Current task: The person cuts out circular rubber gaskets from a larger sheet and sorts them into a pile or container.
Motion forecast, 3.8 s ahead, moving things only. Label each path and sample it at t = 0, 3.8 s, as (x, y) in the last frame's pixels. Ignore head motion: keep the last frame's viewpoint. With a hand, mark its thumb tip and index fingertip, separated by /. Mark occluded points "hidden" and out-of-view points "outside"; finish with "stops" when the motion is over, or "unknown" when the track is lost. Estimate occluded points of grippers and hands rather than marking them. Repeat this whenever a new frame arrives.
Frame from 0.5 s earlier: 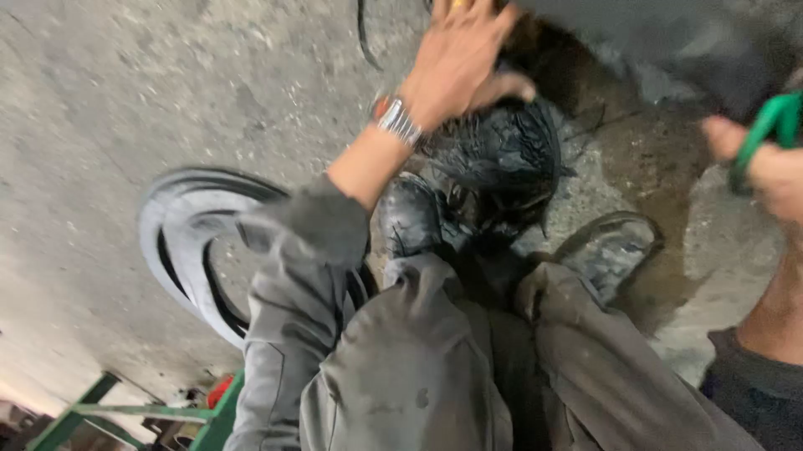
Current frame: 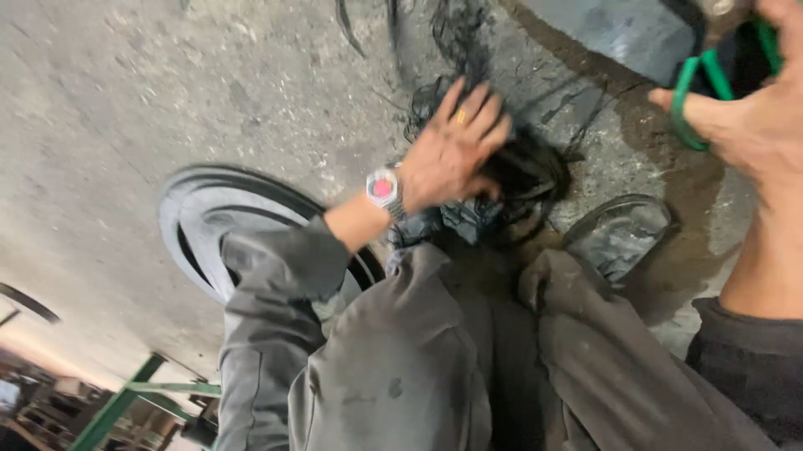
green-handled scissors: (718, 69) (634, 58)
large black rubber ring gasket: (634, 31) (577, 40)
bunch of black rubber scraps: (492, 163) (397, 64)
left hand: (498, 195)/(510, 113) (384, 132)/(361, 71)
right hand: (670, 106)/(726, 47) (615, 101)/(657, 64)

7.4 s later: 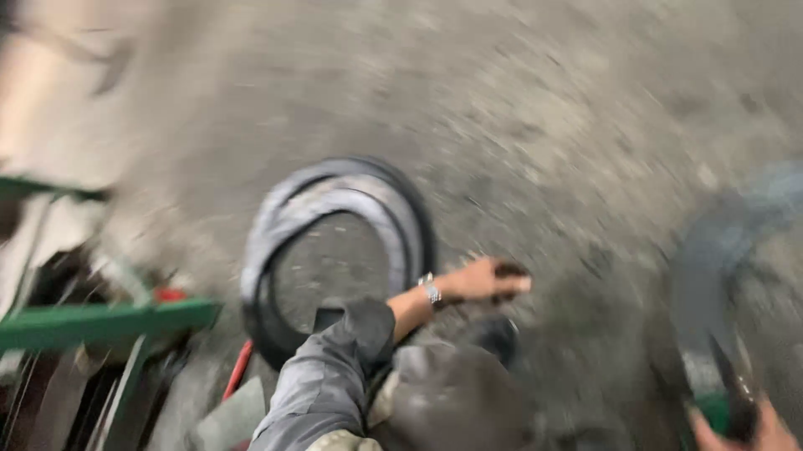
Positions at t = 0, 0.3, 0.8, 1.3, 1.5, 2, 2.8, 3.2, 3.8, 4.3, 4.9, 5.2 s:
green-handled scissors: hidden (640, 395) outside outside outside (599, 437) (584, 415) (584, 393) (590, 390) (585, 366) outside outside
large black rubber ring gasket: hidden (630, 346) (584, 422) (597, 409) (592, 411) (571, 382) (550, 366) (551, 343) (552, 347) (557, 332) (583, 387) (575, 400)
left hand: (525, 282)/(522, 271) (608, 262)/(616, 290) (545, 294)/(541, 291) (553, 303)/(565, 309) (557, 323)/(566, 326) (561, 348)/(572, 347) (549, 355)/(554, 355) (552, 353)/(554, 355) (552, 354)/(554, 359) (549, 333)/(552, 339) (564, 299)/(570, 302) (554, 354)/(559, 351)

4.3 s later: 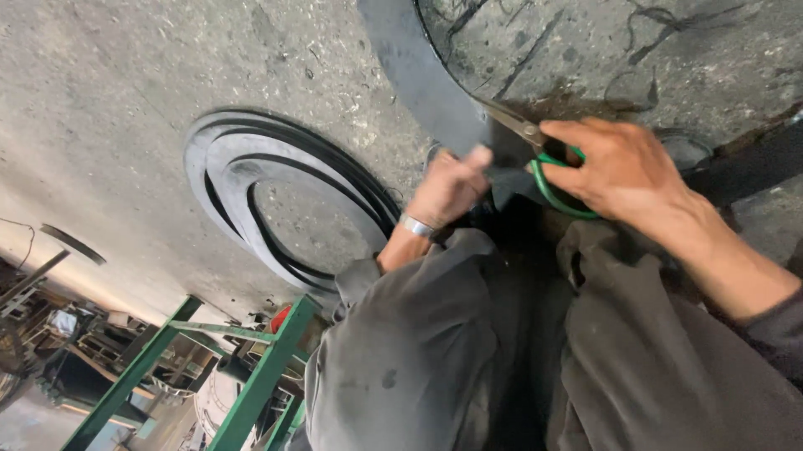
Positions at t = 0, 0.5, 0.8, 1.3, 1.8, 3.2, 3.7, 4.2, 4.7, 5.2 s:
green-handled scissors: (537, 140) (789, 215) (730, 202) (630, 181) (598, 181) (537, 134) (704, 186) (701, 185) (699, 183) (636, 195)
large black rubber ring gasket: (483, 128) (545, 176) (561, 177) (532, 174) (521, 172) (488, 134) (525, 152) (531, 183) (540, 187) (529, 184)
left hand: (473, 144)/(487, 137) (441, 106)/(459, 86) (499, 159)/(508, 136) (498, 163)/(514, 143) (499, 165)/(513, 141) (528, 172)/(534, 164) (423, 60)/(474, 39) (464, 133)/(480, 108) (499, 164)/(514, 143) (497, 169)/(512, 154)
right hand: (549, 171)/(548, 130) (781, 189)/(776, 190) unknown

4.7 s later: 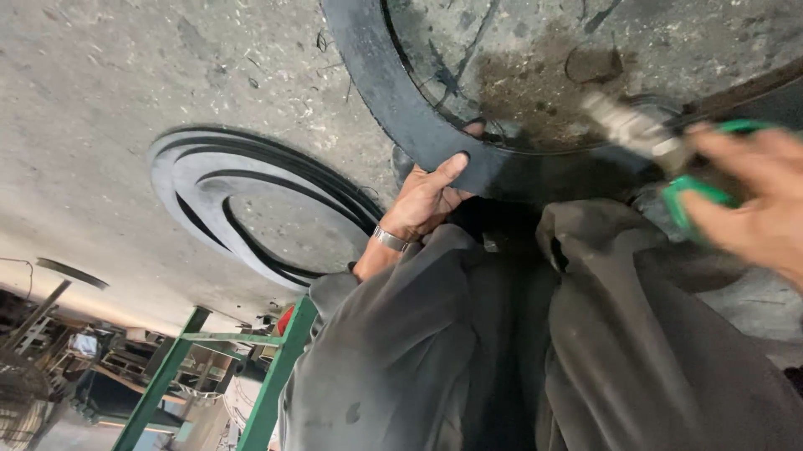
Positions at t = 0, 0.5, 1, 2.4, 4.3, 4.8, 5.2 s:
green-handled scissors: (671, 153) (609, 170) (574, 169) (524, 169) hidden (701, 157) (623, 183)
large black rubber ring gasket: (508, 175) (496, 172) (486, 173) (459, 155) (515, 174) (523, 174) (515, 175)
left hand: (461, 157)/(476, 130) (461, 160)/(476, 142) (463, 164)/(474, 152) (465, 162)/(475, 155) (413, 111)/(431, 99) (482, 154)/(494, 162) (483, 163)/(484, 179)
right hand: (675, 191)/(694, 129) (647, 205)/(620, 175) (601, 204)/(589, 150) (539, 209)/(533, 173) unknown

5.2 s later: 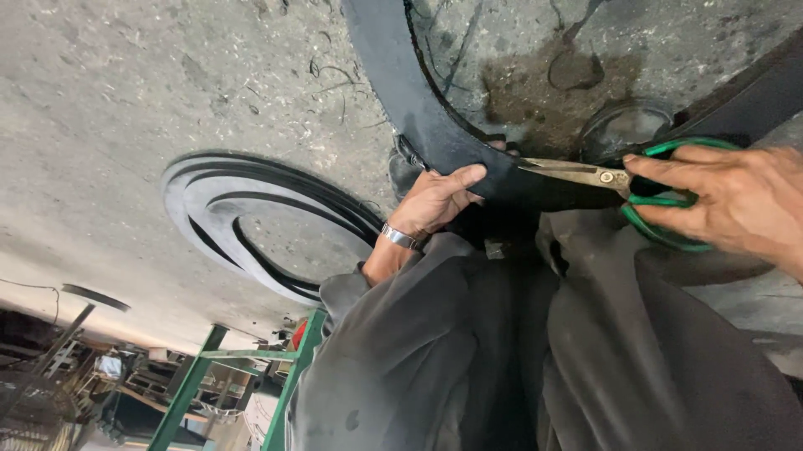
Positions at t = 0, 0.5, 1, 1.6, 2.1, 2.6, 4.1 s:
green-handled scissors: (617, 180) (591, 180) (555, 179) (531, 172) (518, 155) (521, 135) (716, 133)
large black rubber ring gasket: (508, 178) (496, 177) (490, 171) (471, 154) (470, 142) (470, 129) (524, 180)
left hand: (476, 168)/(478, 183) (476, 171)/(488, 170) (475, 172)/(484, 179) (481, 168)/(494, 166) (498, 168)/(509, 162) (490, 165)/(508, 164) (459, 152)/(482, 126)
right hand: (668, 207)/(635, 198) (627, 218)/(612, 186) (581, 217)/(565, 200) (547, 211)/(543, 199) (525, 195)/(527, 166) (530, 172)/(539, 128) (716, 171)/(733, 127)

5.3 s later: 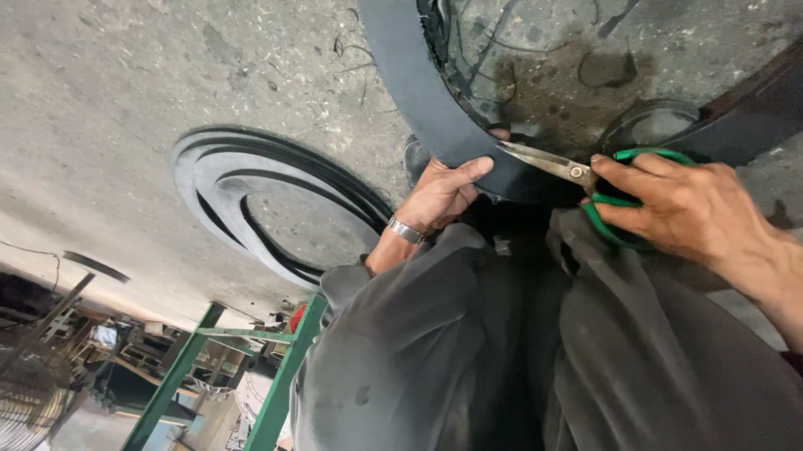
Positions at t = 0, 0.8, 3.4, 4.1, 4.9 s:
green-handled scissors: (585, 175) (539, 160) (715, 181) (608, 185) (559, 169)
large black rubber ring gasket: (508, 175) (485, 146) (521, 169) (515, 169) (495, 149)
left hand: (489, 161)/(500, 135) (502, 163)/(510, 139) (473, 136)/(505, 124) (499, 158)/(507, 144) (497, 156)/(498, 144)
right hand: (604, 218)/(597, 159) (551, 199)/(543, 185) (687, 228)/(678, 189) (625, 227)/(619, 175) (571, 210)/(564, 198)

